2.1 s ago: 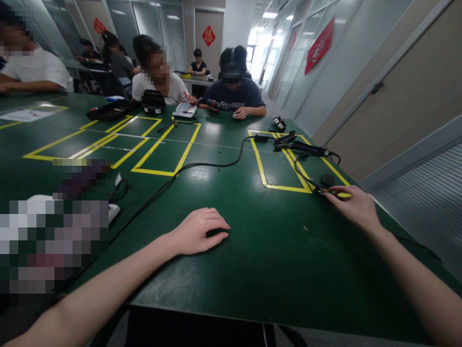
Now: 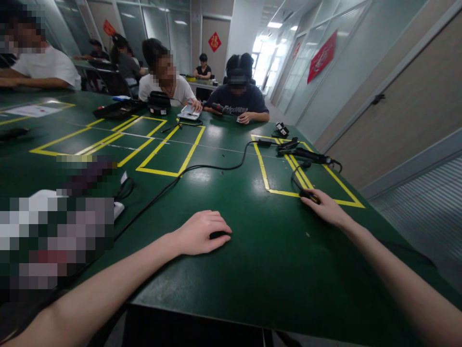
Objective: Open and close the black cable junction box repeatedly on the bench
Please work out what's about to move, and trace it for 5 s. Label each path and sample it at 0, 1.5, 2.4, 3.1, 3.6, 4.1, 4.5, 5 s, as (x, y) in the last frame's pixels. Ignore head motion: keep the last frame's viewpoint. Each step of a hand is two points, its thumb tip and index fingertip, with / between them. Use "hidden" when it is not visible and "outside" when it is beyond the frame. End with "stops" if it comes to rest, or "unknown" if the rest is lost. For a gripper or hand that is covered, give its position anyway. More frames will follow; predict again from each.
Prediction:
green circuit board with black power cable: hidden (243, 232) (240, 226) (237, 220) (234, 219) (234, 219) (225, 218) (227, 216)
black junction box base: hidden (244, 246) (241, 241) (236, 230) stops
black junction box lid: hidden (235, 213) (238, 212) (235, 206) (235, 206) (235, 206) (235, 206) (239, 203)
left hand: (230, 238)/(231, 238) (232, 256)/(235, 226) (227, 229)/(233, 221) (226, 215)/(231, 211) (217, 220)/(225, 214) (216, 216)/(222, 217) (207, 216)/(205, 218) (216, 218)/(226, 204)

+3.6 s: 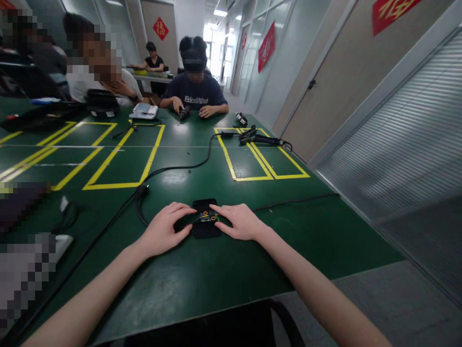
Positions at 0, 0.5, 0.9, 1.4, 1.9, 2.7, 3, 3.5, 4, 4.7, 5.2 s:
black junction box base: (206, 231) (206, 231) (206, 231) (206, 231) (206, 231) (206, 231) (206, 231) (204, 220) stops
left hand: (191, 223)/(198, 214) (188, 219)/(196, 218) (180, 222)/(179, 224) (190, 220)/(199, 203) (191, 217)/(197, 207) (190, 211)/(191, 213) (190, 210)/(189, 218) (191, 221)/(183, 227) (190, 221)/(188, 223) (191, 218)/(192, 221) (199, 228)/(198, 206)
right hand: (215, 224)/(209, 206) (215, 224)/(210, 210) (216, 223)/(209, 210) (219, 221)/(210, 211) (215, 217)/(208, 205) (223, 205)/(222, 208) (223, 205)/(225, 212) (222, 214)/(224, 216) (222, 210)/(224, 217) (220, 216)/(218, 219) (222, 205)/(214, 196)

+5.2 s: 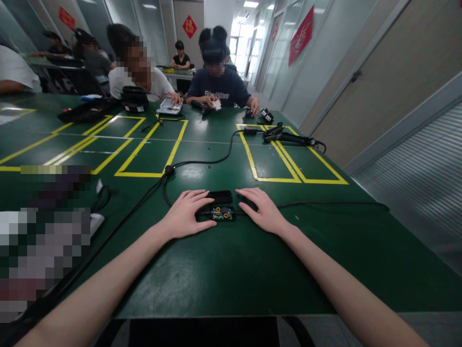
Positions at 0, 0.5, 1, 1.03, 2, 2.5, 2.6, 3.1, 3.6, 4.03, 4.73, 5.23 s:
black junction box lid: (220, 197) (223, 200) (222, 200) (222, 202) (223, 211) (223, 210) (223, 211) (223, 214) stops
left hand: (214, 224)/(215, 202) (213, 222)/(216, 192) (212, 222)/(219, 191) (212, 222)/(219, 190) (214, 221)/(215, 214) (215, 217)/(218, 208) (216, 218)/(217, 210) (219, 222)/(226, 208) (220, 222)/(225, 207) (221, 223)/(227, 207) (219, 221)/(225, 207) (218, 217)/(228, 210)
right hand: (239, 203)/(232, 194) (237, 206)/(230, 205) (235, 205)/(232, 205) (235, 205)/(231, 204) (236, 208)/(233, 205) (231, 215)/(227, 210) (230, 217)/(226, 212) (228, 221)/(219, 209) (228, 221)/(219, 210) (228, 221)/(221, 213) (228, 222)/(225, 215) (229, 229)/(226, 211)

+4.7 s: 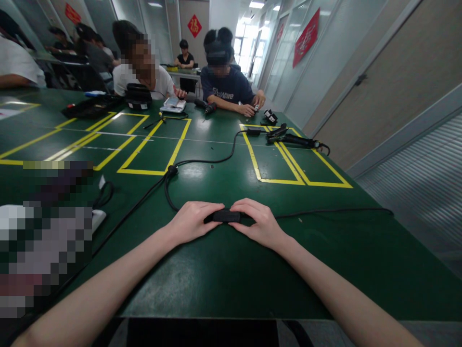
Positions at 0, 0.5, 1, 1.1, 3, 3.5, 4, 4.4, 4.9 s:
green circuit board with black power cable: hidden hidden hidden hidden hidden hidden (330, 189) (331, 188) (300, 190)
black junction box base: (227, 220) (231, 222) (229, 224) (241, 212) hidden hidden (328, 193) (323, 192) (292, 192)
black junction box lid: (227, 215) (230, 216) (226, 220) (238, 209) hidden hidden (340, 189) (307, 201) (262, 217)
left hand: (221, 221)/(228, 207) (221, 217)/(231, 210) (223, 217)/(233, 207) (221, 215)/(231, 203) (226, 227)/(228, 224) stops
right hand: (231, 222)/(228, 215) (231, 230)/(228, 211) (236, 225)/(236, 212) (247, 214)/(249, 203) unknown

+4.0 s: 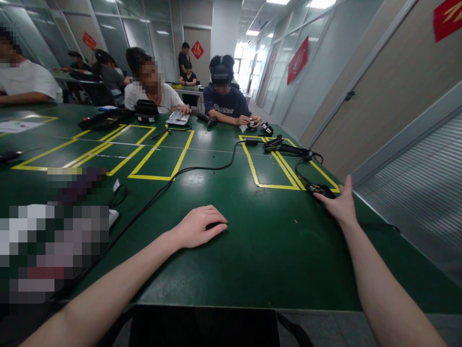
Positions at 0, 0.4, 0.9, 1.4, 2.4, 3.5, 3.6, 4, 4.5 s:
green circuit board with black power cable: (318, 190) (321, 191) (292, 191) (229, 242) (226, 228) (228, 211) (229, 211) (230, 224) (229, 219)
black junction box base: (317, 194) (315, 194) (286, 195) (227, 257) (229, 247) (230, 228) (230, 228) (230, 228) (229, 223)
black junction box lid: (326, 190) (298, 200) (259, 214) (217, 229) (228, 209) (228, 202) stops
left hand: (227, 227)/(228, 227) (227, 226)/(228, 227) (227, 226)/(229, 227) (231, 241)/(230, 227) (230, 245)/(231, 215) (215, 209)/(214, 210) (216, 209)/(216, 211) (218, 222)/(217, 224) (216, 217)/(217, 219)

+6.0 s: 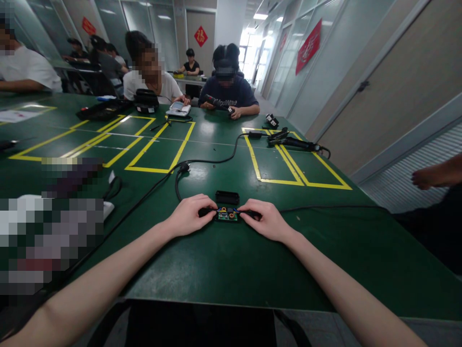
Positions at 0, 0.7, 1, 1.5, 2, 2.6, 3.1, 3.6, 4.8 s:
black junction box lid: (227, 197) (227, 197) (228, 197) (228, 203) (229, 207) (228, 213) (227, 213) (231, 215) (232, 218)
left hand: (214, 212)/(216, 213) (214, 209)/(214, 212) (218, 207)/(220, 199) (216, 202)/(216, 196) (216, 200)/(218, 200) (225, 225)/(226, 209) (220, 224)/(224, 210) (222, 225)/(225, 212) (229, 225)/(229, 214)
right hand: (241, 213)/(237, 215) (245, 209)/(236, 209) (239, 201)/(238, 196) (238, 205)/(236, 198) (238, 211)/(236, 206) (238, 220)/(239, 213) (238, 220)/(237, 213) (236, 226)/(231, 214) (234, 227)/(231, 216)

